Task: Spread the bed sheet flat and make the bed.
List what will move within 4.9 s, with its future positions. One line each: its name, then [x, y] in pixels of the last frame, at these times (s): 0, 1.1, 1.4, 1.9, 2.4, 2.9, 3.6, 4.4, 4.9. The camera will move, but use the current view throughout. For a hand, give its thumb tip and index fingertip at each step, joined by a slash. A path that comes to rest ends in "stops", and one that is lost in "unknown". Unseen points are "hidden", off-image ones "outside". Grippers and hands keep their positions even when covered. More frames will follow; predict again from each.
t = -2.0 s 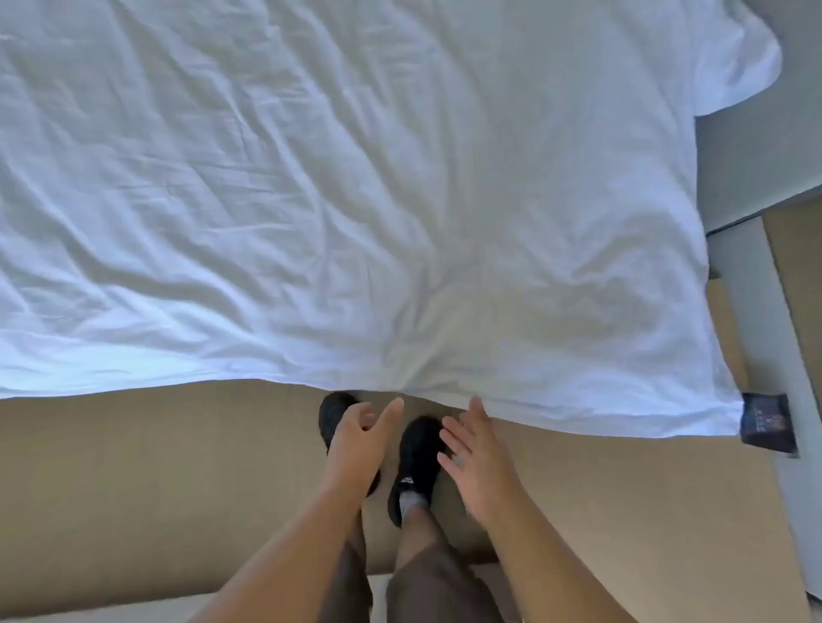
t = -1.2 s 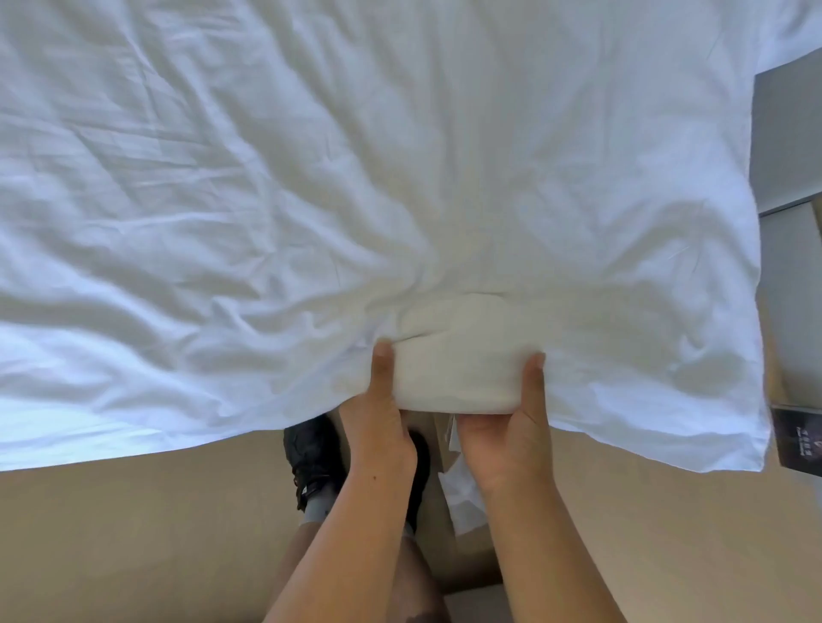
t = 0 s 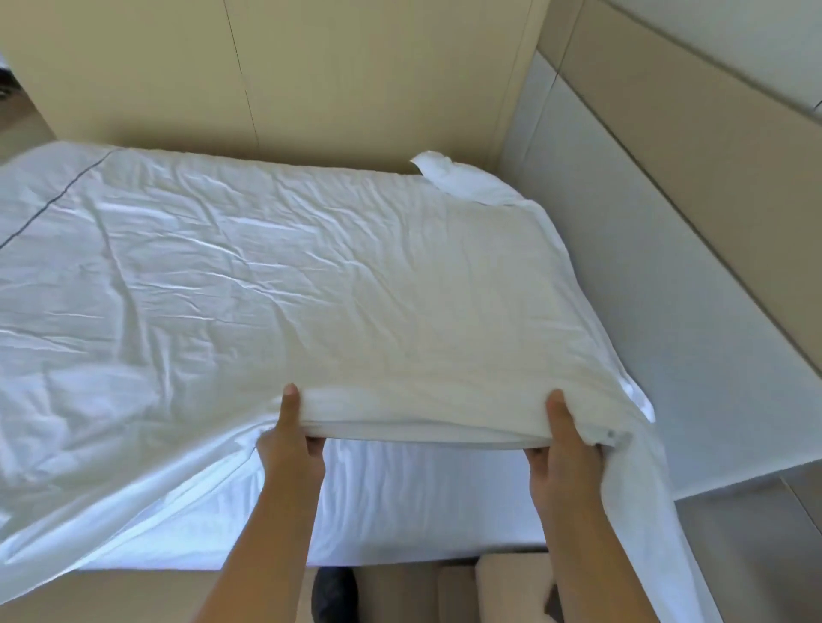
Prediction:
white duvet with brown stripe: [295, 308] [385, 194] [408, 220] [430, 228] [494, 242] [508, 238] [500, 265] [146, 292] [146, 292]
left hand: [303, 386]/[304, 398] [375, 173]/[355, 193] [394, 196]/[380, 214] [446, 222]/[430, 227] [541, 248]/[531, 231] [543, 219]/[523, 217] [535, 250]/[511, 255] [354, 232]/[339, 213] outside
right hand: [552, 390]/[581, 379] [507, 211]/[512, 229] [501, 224]/[496, 241] [506, 236]/[506, 244] [569, 295]/[588, 311] [585, 285]/[596, 305] [563, 320]/[562, 339] [395, 238]/[404, 226] outside

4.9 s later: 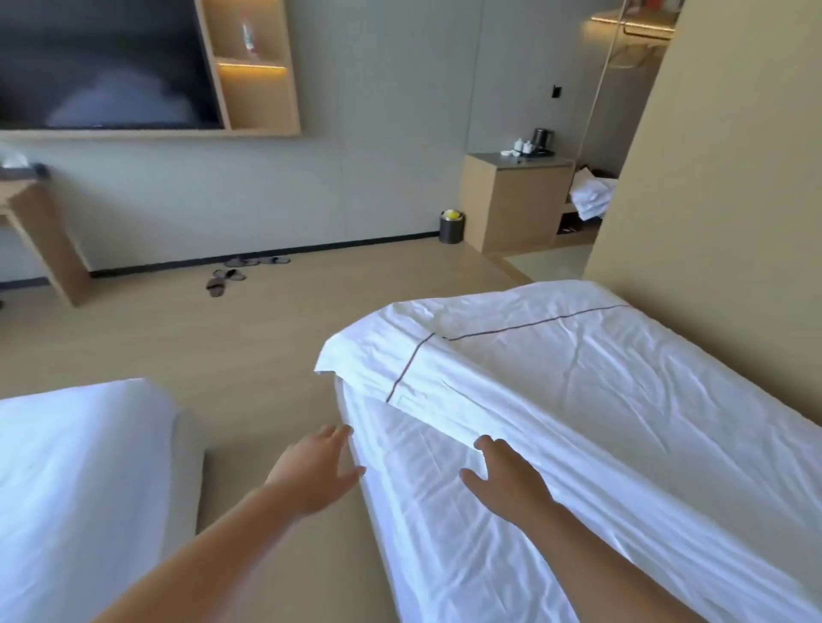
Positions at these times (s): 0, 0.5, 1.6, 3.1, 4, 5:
white duvet with brown stripe: [629, 424] [629, 424] [629, 424] [435, 260] [474, 232] [526, 300]
left hand: [368, 465]/[352, 428] [272, 393]/[265, 371] [326, 306]/[322, 312] [357, 266]/[352, 274] [436, 220]/[428, 229] [491, 295]/[482, 299]
right hand: [462, 467]/[476, 445] [345, 389]/[360, 377] [351, 325]/[361, 337] [390, 294]/[391, 304] [455, 244]/[451, 247] [508, 302]/[500, 307]

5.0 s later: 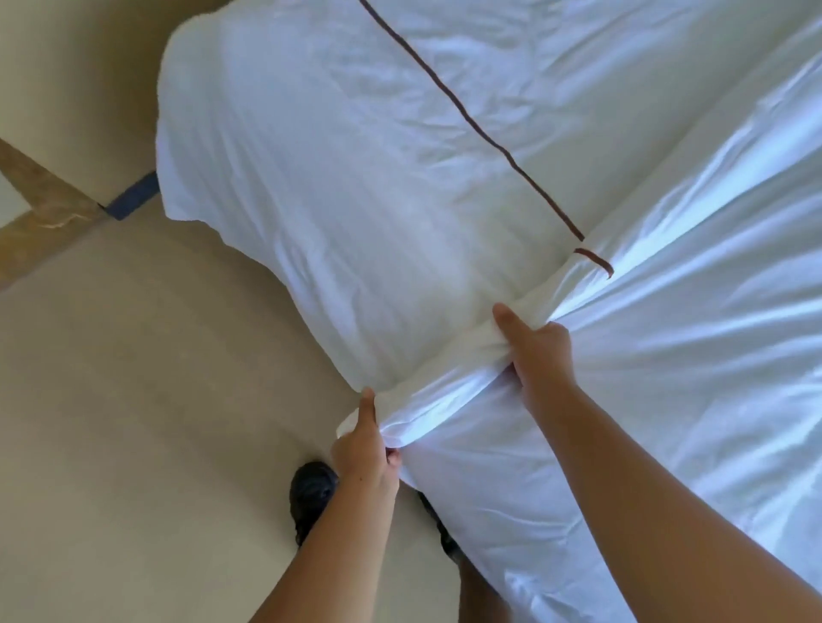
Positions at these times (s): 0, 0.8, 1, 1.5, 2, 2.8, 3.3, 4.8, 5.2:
white duvet with brown stripe: [565, 231] [808, 172] [773, 184] [685, 218] [742, 137] [718, 147] [799, 97] [790, 35] [786, 14]
left hand: [374, 386]/[383, 414] [627, 382]/[609, 364] [593, 397]/[589, 343] [572, 386]/[586, 331] [513, 346]/[461, 265] [526, 323]/[476, 318] [682, 221]/[616, 173] [779, 35]/[728, 38] [774, 51]/[718, 46]
right hand: [493, 307]/[499, 333] [696, 474]/[702, 444] [681, 506]/[733, 471] [641, 474]/[699, 454] [641, 504]/[698, 492] [630, 490]/[692, 486] [774, 325]/outside outside outside

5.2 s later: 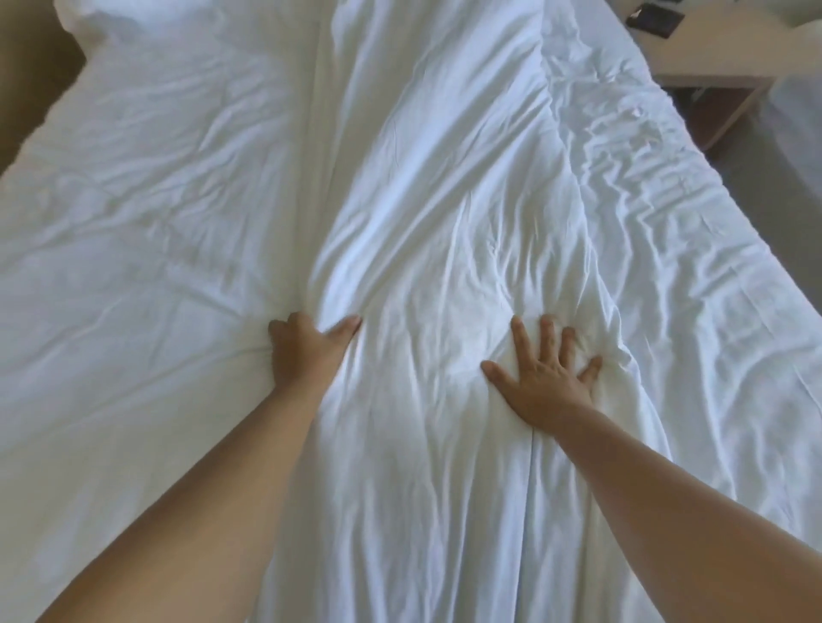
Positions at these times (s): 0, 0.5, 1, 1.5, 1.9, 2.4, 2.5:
white duvet with brown stripe: [334, 270] [302, 497] outside hidden outside hidden hidden
left hand: [354, 316]/[307, 329] outside outside unknown
right hand: [487, 362]/[519, 318] outside outside outside outside unknown

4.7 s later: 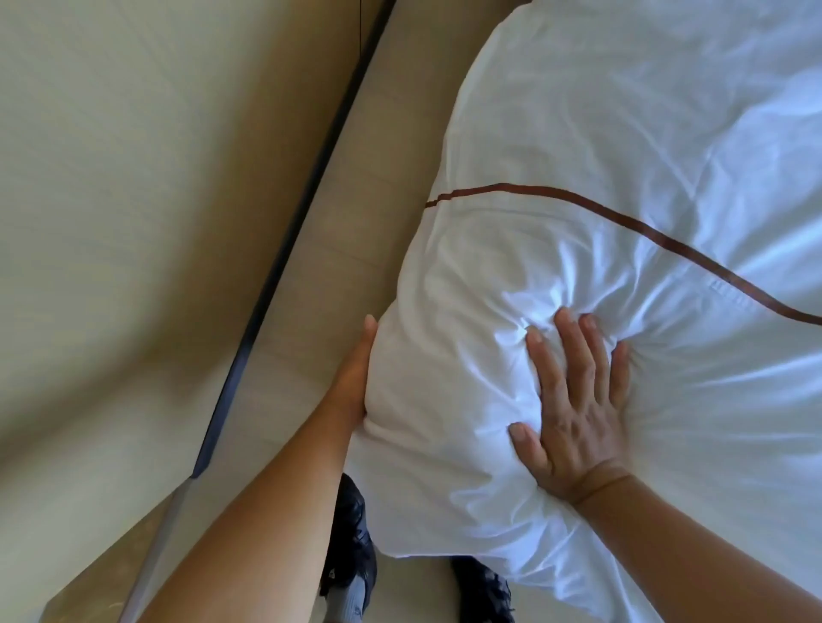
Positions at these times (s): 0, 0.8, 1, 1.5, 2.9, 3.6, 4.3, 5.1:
white duvet with brown stripe: [616, 283] hidden hidden hidden outside outside outside outside

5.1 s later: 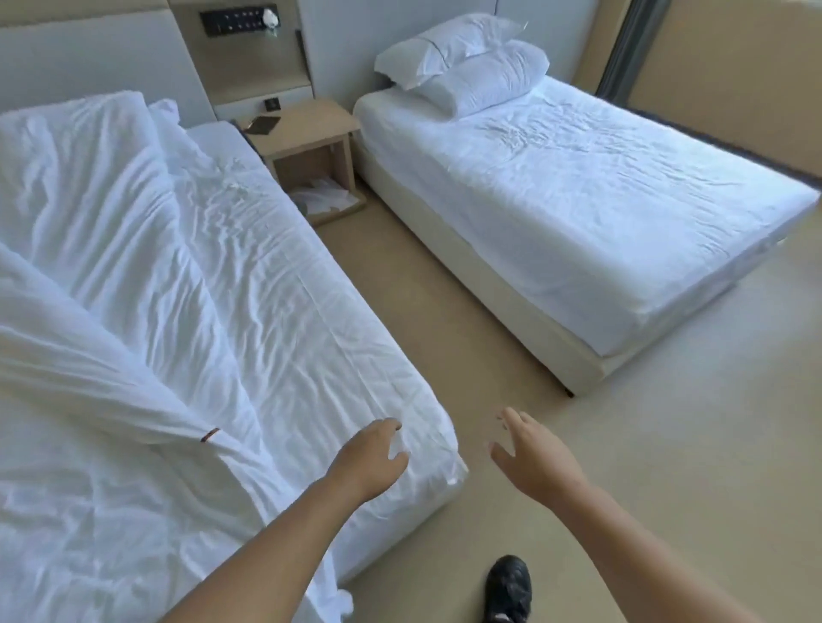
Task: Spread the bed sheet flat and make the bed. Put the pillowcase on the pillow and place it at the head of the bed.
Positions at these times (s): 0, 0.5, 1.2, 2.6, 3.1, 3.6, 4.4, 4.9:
white duvet with brown stripe: [109, 334] [109, 334] [109, 334] [109, 334] [109, 334] [72, 314] [96, 309] [110, 265]
left hand: [407, 448]/[398, 421] [513, 294]/[496, 282] [394, 149]/[378, 149] [100, 96]/[78, 106] [10, 147]/outside outside outside [38, 96]/[44, 109]
right hand: [488, 442]/[498, 425] [573, 276]/[576, 261] [422, 136]/[420, 133] [89, 72]/[74, 74] [26, 139]/[7, 141] [44, 181]/[21, 180] [43, 179]/[30, 185] [21, 96]/[33, 116]

